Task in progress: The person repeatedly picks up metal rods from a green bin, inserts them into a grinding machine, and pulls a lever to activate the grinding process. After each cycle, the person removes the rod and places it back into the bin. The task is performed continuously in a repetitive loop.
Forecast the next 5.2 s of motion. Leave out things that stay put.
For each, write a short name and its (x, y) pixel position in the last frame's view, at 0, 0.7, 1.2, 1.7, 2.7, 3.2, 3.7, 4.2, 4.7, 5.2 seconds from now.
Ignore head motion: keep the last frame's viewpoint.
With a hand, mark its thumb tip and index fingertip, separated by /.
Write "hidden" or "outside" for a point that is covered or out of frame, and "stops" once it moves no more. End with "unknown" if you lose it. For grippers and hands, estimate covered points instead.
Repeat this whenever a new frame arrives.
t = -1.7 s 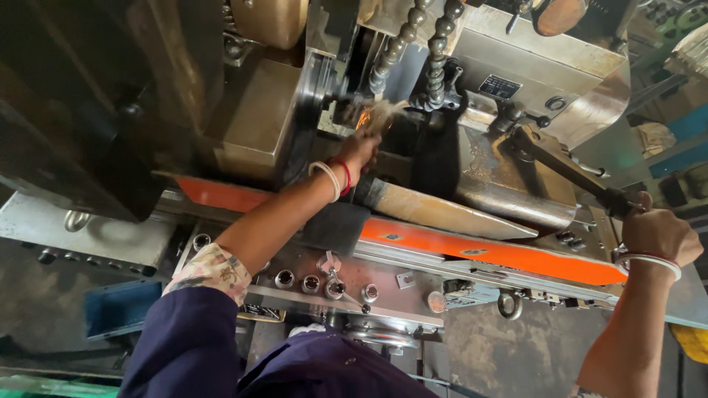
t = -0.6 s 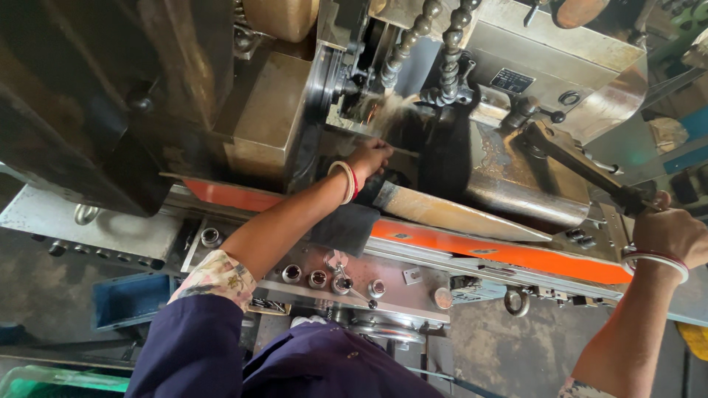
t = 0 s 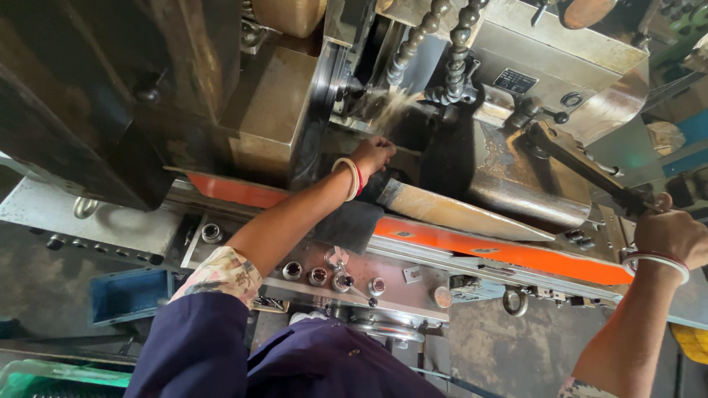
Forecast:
long dark tailstock lever: (586, 169) (586, 168) (585, 168) (586, 169) (597, 169) (597, 167) (585, 162) (551, 152) hidden hidden
steel rod: (387, 95) (387, 95) (399, 99) (401, 99) (397, 128) (391, 108) (393, 104) (403, 136) (231, 237) outside
steel rod: hidden hidden (403, 142) (401, 141) (400, 139) (394, 102) (391, 97) (400, 92) hidden hidden
small metal drive-dog clamp: hidden (359, 93) (359, 93) (359, 93) (366, 119) (358, 104) (359, 107) (274, 167) (154, 254) outside
thin metal hex key: (624, 232) hidden hidden hidden (640, 238) (643, 237) (647, 226) (478, 262) (273, 306) (17, 362)
left hand: (396, 149)/(394, 150) (407, 100)/(406, 100) (392, 78)/(393, 83) (393, 83)/(395, 96) (387, 100)/(394, 96) (371, 88)/(373, 85) (372, 86)/(375, 84) (414, 106)/(417, 94) (63, 241)/(66, 238) outside
right hand: (667, 200)/(664, 232) (667, 196)/(667, 233) (669, 204)/(668, 237) (671, 206)/(667, 237) (675, 202)/(668, 229) (680, 198)/(677, 227) (648, 207)/(671, 217) (435, 256)/(437, 245) (213, 283)/(214, 251) (21, 350)/(38, 369)

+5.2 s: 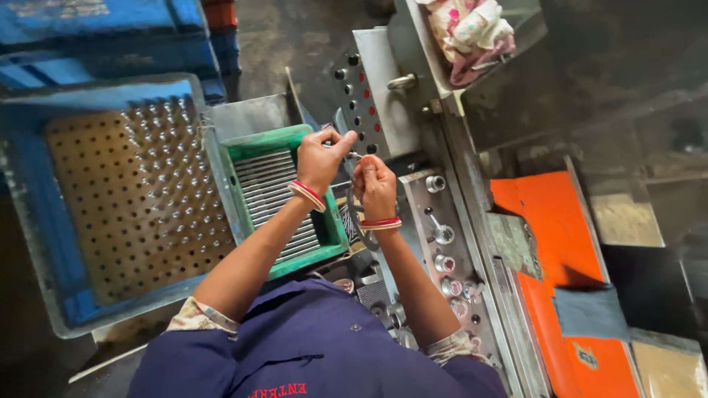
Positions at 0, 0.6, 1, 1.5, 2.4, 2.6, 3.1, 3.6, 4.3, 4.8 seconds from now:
steel rod: (346, 153) (258, 139) (141, 154) (204, 240) hidden hidden hidden hidden hidden hidden
steel rod: hidden hidden hidden hidden hidden (270, 228) (279, 242) (296, 251) stops
small metal drive-dog clamp: (329, 142) (303, 159) (276, 159) (280, 145) (292, 205) (293, 218) (296, 263) (302, 282) (301, 260) (303, 265)
thin metal hex key: (360, 159) (301, 154) (255, 161) hidden hidden hidden hidden hidden hidden (346, 250)
left hand: (352, 134)/(341, 150) (270, 127)/(273, 145) (165, 142)/(170, 156) (211, 250)/(213, 253) (212, 242)/(206, 248) (205, 241)/(192, 246) (266, 198)/(271, 208) (296, 203)/(306, 210) (307, 233)/(305, 242) (309, 237)/(302, 250)
right hand: (368, 157)/(359, 173) (295, 161)/(300, 169) (280, 165)/(276, 158) (266, 142)/(268, 138) (278, 210)/(281, 207) (259, 233)/(262, 223) (294, 266)/(301, 264) (293, 284)/(304, 277) (309, 275)/(306, 266) (306, 283)/(309, 274)

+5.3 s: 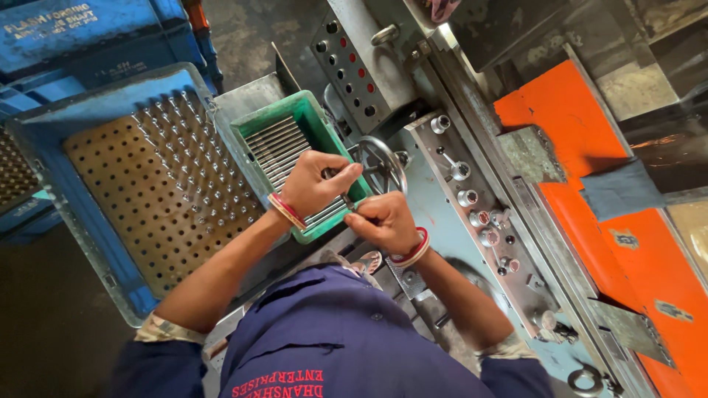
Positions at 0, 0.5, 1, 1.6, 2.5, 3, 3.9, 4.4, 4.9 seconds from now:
steel rod: (342, 193) (292, 172) (349, 136) (677, 115) (642, 174) (630, 193) (643, 183) stops
small metal drive-dog clamp: (330, 174) (279, 134) (453, 117) outside hidden hidden hidden hidden hidden
left hand: (358, 170)/(348, 186) (272, 118)/(280, 128) (361, 91)/(364, 96) outside (642, 178)/(635, 179) (692, 161)/(687, 160) (687, 134)/(678, 143) (685, 131)/(684, 144) (679, 123)/(665, 136)
right hand: (350, 220)/(375, 228) (423, 218)/(430, 235) (509, 339)/(512, 342) outside outside outside outside outside outside

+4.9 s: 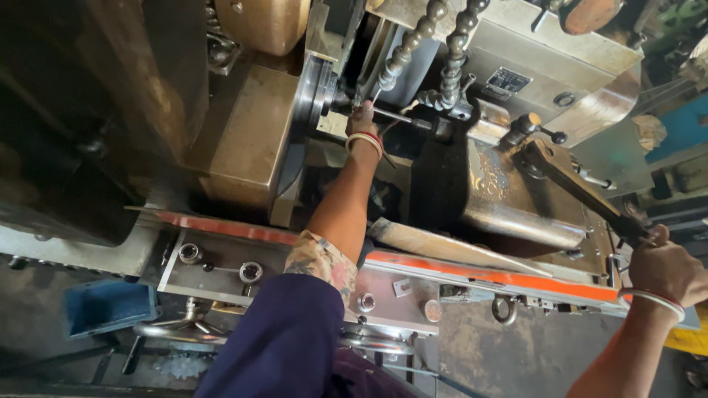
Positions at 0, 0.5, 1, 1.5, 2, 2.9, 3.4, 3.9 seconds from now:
steel rod: (389, 114) (383, 145) (378, 128) (383, 120) (390, 141) (23, 387) outside outside
steel rod: (386, 157) (386, 156) (376, 119) (383, 112) (386, 114) hidden hidden hidden
small metal drive-dog clamp: (352, 105) (349, 136) (341, 121) (345, 122) (249, 199) outside outside outside
thin metal hex key: hidden (626, 257) (628, 257) (637, 252) (473, 286) (90, 365) outside hidden
left hand: (365, 92)/(369, 105) (364, 117)/(374, 117) (362, 100)/(365, 106) (359, 97)/(358, 96) (379, 108)/(383, 102) (3, 370)/(30, 386) outside outside
right hand: (658, 236)/(655, 263) (666, 225)/(655, 245) (671, 224)/(657, 245) (649, 245)/(654, 275) (542, 289)/(563, 281) (85, 358)/(103, 363) outside outside

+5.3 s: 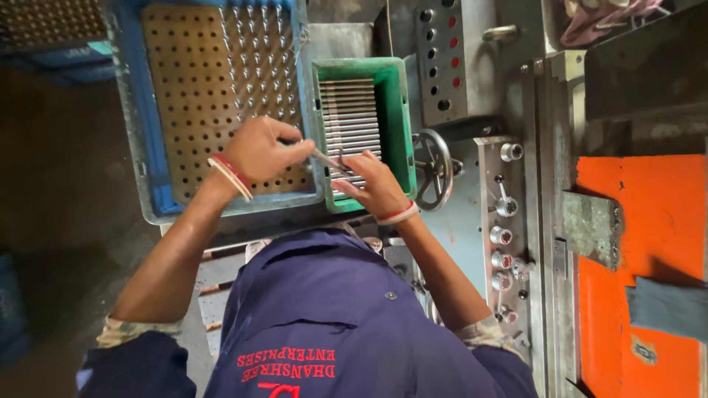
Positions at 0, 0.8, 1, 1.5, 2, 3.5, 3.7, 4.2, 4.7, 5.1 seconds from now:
steel rod: (323, 158) (363, 174) (369, 148) (384, 181) (398, 197) outside outside (634, 283) stops
small metal drive-dog clamp: (343, 166) (376, 197) (386, 156) (394, 196) (389, 171) hidden hidden hidden hidden hidden
thin metal hex key: hidden hidden hidden (429, 161) (404, 213) outside outside hidden hidden hidden
left hand: (307, 145)/(296, 155) (360, 136)/(367, 144) (381, 140)/(379, 133) (394, 162)/(382, 179) (423, 174)/(403, 189) outside outside (694, 293)/(688, 291) (693, 303)/(687, 301) (687, 302)/(681, 301)
right hand: (338, 183)/(340, 163) (370, 203)/(381, 204) (372, 208)/(381, 208) (400, 207)/(404, 198) (408, 225)/(411, 246) outside outside outside outside outside

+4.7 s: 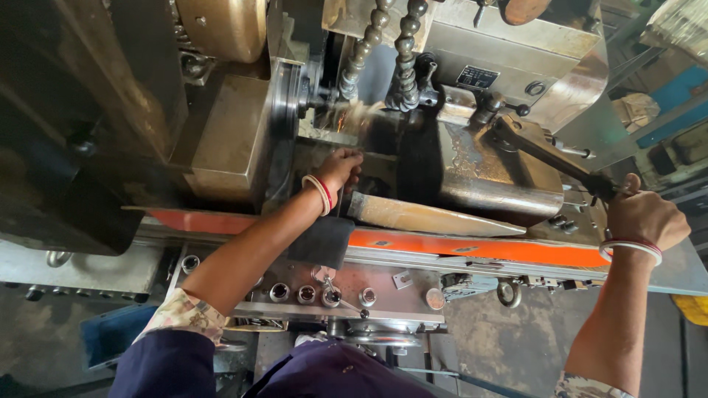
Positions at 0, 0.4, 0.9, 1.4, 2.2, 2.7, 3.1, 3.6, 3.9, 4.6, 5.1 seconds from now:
steel rod: hidden hidden hidden (358, 109) (368, 110) (367, 109) (368, 118) (357, 135) (359, 116) stops
steel rod: (340, 197) (342, 196) (353, 186) (364, 177) (374, 150) (371, 146) (378, 144) (363, 143) (364, 110) stops
small metal drive-dog clamp: hidden hidden hidden (327, 104) (327, 104) (327, 104) (334, 101) (322, 117) (320, 116) (325, 123) (319, 120)
left hand: (361, 157)/(360, 159) (361, 159)/(362, 160) (364, 142)/(362, 143) (365, 116)/(365, 122) (356, 94)/(360, 104) (345, 93)/(358, 101) (347, 98)/(355, 105) (343, 104)/(347, 107) (338, 97)/(338, 94) (334, 96)/(345, 93) (331, 94)/(341, 92)
right hand: (633, 179)/(639, 215) (635, 185)/(639, 216) (636, 180)/(642, 213) (636, 177)/(644, 214) (641, 187)/(644, 215) (644, 187)/(646, 211) (629, 197)/(633, 229) (649, 175)/(650, 204) (648, 173)/(652, 204) (626, 181)/(630, 215) (620, 184)/(634, 210)

